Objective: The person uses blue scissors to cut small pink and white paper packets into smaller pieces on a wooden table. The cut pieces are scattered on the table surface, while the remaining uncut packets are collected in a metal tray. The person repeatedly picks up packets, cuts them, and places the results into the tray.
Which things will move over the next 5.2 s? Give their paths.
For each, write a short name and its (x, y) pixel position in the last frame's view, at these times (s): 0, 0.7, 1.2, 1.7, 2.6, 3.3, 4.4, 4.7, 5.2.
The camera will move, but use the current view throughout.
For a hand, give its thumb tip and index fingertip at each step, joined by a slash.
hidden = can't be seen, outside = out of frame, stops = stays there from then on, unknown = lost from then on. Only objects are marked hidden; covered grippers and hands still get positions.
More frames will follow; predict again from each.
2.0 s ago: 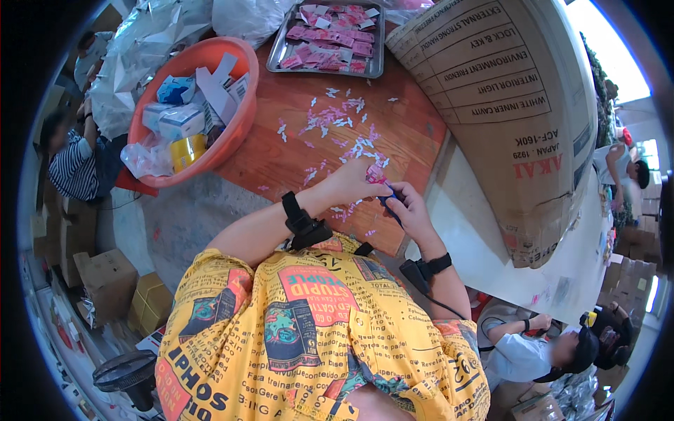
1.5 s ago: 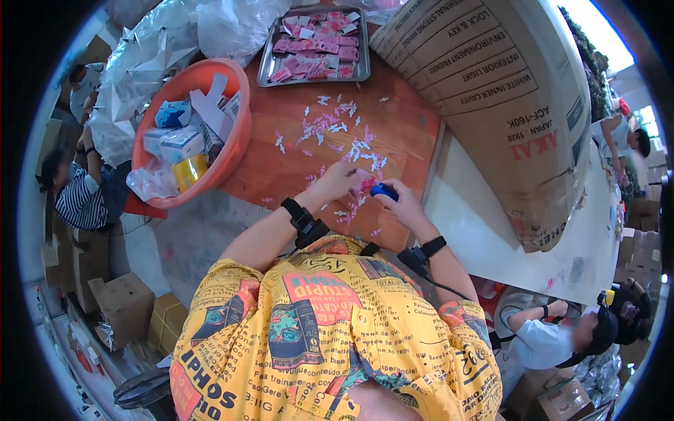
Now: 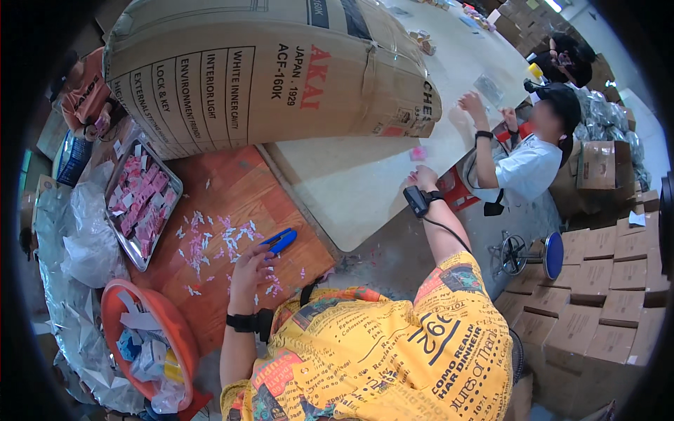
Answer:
small pink paper packet: hidden hidden (175, 194) (188, 272) (207, 281) (213, 282) (213, 285) (212, 285) (206, 284)
small pink paper packet: hidden hidden hidden hidden hidden hidden hidden (148, 164) (163, 205)
left hand: (262, 254)/(266, 247) (214, 276)/(219, 271) (211, 284)/(217, 280) (178, 274)/(186, 260) (198, 276)/(205, 268) (205, 280)/(212, 276) (213, 282)/(213, 275) (212, 282)/(212, 275) (204, 280)/(207, 275)
right hand: (413, 165)/(414, 163) (201, 212)/(200, 210) (174, 194)/(172, 188) (182, 264)/(178, 263) (146, 181)/(147, 171) (146, 206)/(142, 193) (140, 175)/(144, 173) (155, 160)/(158, 164) (170, 200)/(171, 192)

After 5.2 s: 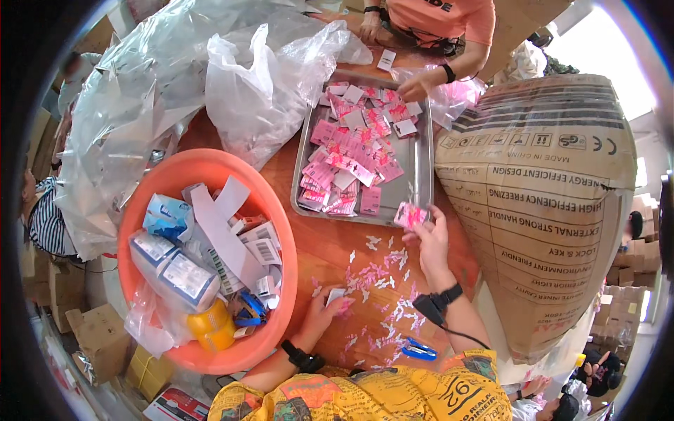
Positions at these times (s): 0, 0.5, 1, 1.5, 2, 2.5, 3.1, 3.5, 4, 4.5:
small pink paper packet: (338, 300) (379, 284) (351, 294) (344, 303) (344, 305) (345, 301) (346, 301) stops
small pink paper packet: (411, 216) (356, 239) stops
left hand: (343, 298)/(346, 292) (388, 277)/(377, 246) (348, 287)/(350, 289) (343, 298)/(342, 297) (344, 297)/(343, 298) (346, 298)/(344, 297) (350, 298)/(348, 296) (351, 301)/(349, 299) (350, 299)/(348, 298) (352, 293)/(351, 294)
right hand: (417, 220)/(423, 212) (394, 291)/(395, 286) (394, 197)/(398, 178) (374, 144)/(370, 126) (334, 177)/(323, 155) (335, 131)/(340, 111) (378, 110)/(375, 110) (349, 134)/(351, 115) (345, 127)/(348, 123) (392, 145)/(393, 145)

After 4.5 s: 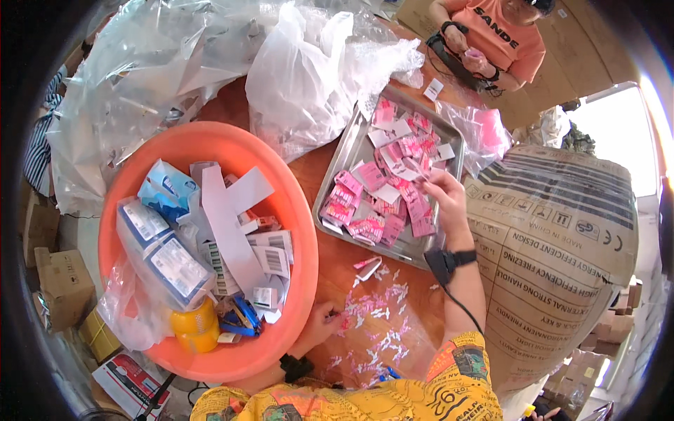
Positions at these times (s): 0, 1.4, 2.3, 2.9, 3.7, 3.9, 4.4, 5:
blue stapler: (389, 374) (394, 384) (407, 409) (410, 410) (396, 403) (396, 391) (407, 381) (407, 381)
small pink paper packet: (341, 321) (382, 381) (408, 403) (412, 401) (391, 396) (383, 379) (388, 365) hidden
left hand: (345, 316)/(343, 316) (386, 382)/(386, 376) (405, 409)/(408, 399) (409, 408)/(414, 399) (394, 407)/(398, 390) (387, 382)/(387, 373) (394, 366)/(391, 361) (365, 256)/(370, 248)
right hand: (427, 184)/(428, 184) (396, 387)/(392, 375) (406, 412)/(403, 395) (409, 410)/(406, 397) (388, 404)/(385, 394) (387, 395)/(388, 380) (391, 367)/(388, 362) (450, 376)/(453, 371)

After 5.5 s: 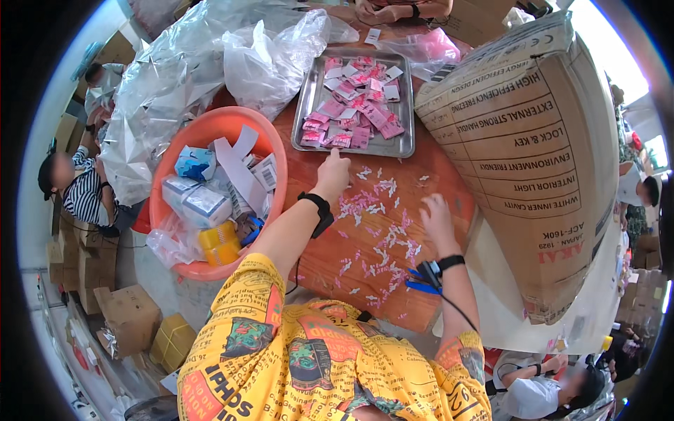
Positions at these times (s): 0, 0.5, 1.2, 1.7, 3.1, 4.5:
blue stapler: (423, 282) (417, 279) (429, 285) (421, 205) (431, 232) (415, 256)
small pink paper packet: hidden hidden (376, 86) (406, 143) (424, 195) (492, 281)
left hand: (346, 173)/(346, 171) (361, 105)/(357, 110) (381, 79)/(380, 81) (402, 155)/(399, 158) (420, 212)/(412, 206) (383, 216)/(381, 211)
right hand: (422, 211)/(424, 201) (416, 290)/(422, 263) (424, 290)/(430, 276) (424, 196)/(416, 194) (430, 226)/(426, 213) (491, 285)/(487, 283)

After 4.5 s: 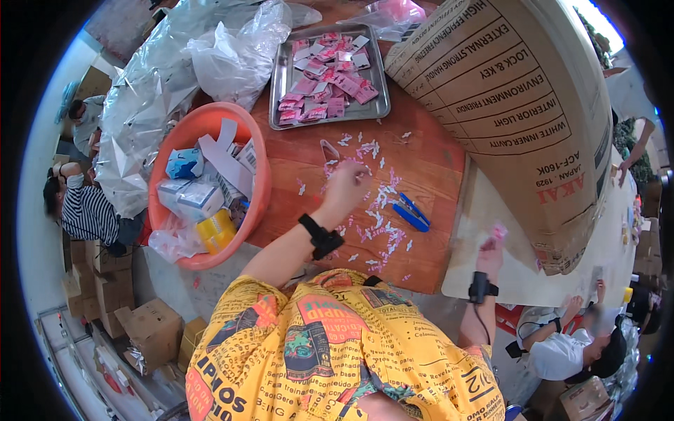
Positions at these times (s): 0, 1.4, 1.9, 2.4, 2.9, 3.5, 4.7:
small pink paper packet: (331, 152) (372, 169) (378, 158) (388, 176) (395, 189) (387, 192) (378, 191)
left hand: (369, 176)/(367, 172) (361, 166)/(365, 167) (378, 161)/(371, 147) (385, 182)/(383, 176) (391, 184)/(390, 174) (391, 194)/(394, 192) (381, 194)/(383, 194)
right hand: (497, 237)/(493, 236) (379, 156)/(378, 153) (391, 149)/(389, 147) (401, 169)/(397, 168) (408, 185)/(403, 184) (402, 192)/(402, 194) (394, 199)/(396, 193)

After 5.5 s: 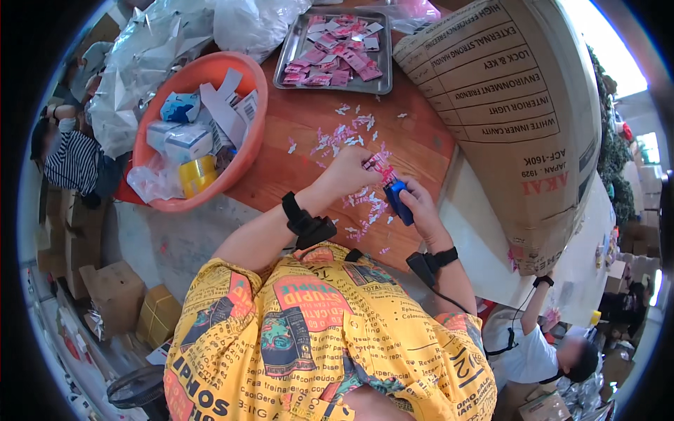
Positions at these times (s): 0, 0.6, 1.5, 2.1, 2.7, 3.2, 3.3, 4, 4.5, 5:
small pink paper packet: (380, 167) (384, 169) (363, 178) (445, 214) hidden hidden hidden hidden hidden hidden
small pink paper packet: hidden hidden hidden hidden hidden hidden hidden (376, 38) (353, 121) (371, 142)
left hand: (381, 175)/(379, 172) (385, 183)/(380, 178) (366, 166)/(364, 173) (373, 176)/(375, 178) (338, 154)/(341, 157) (323, 158)/(328, 161) (323, 161)/(327, 164) (320, 140)/(319, 138) (354, 119)/(355, 118) (375, 143)/(378, 144)
right hand: (399, 191)/(390, 180) (400, 196)/(394, 188) (383, 201)/(389, 188) (446, 216)/(440, 217) (406, 168)/(403, 169) (377, 39)/(375, 44) (382, 35)/(377, 41) (378, 45)/(376, 51) (367, 125)/(372, 134) (384, 151)/(386, 153)

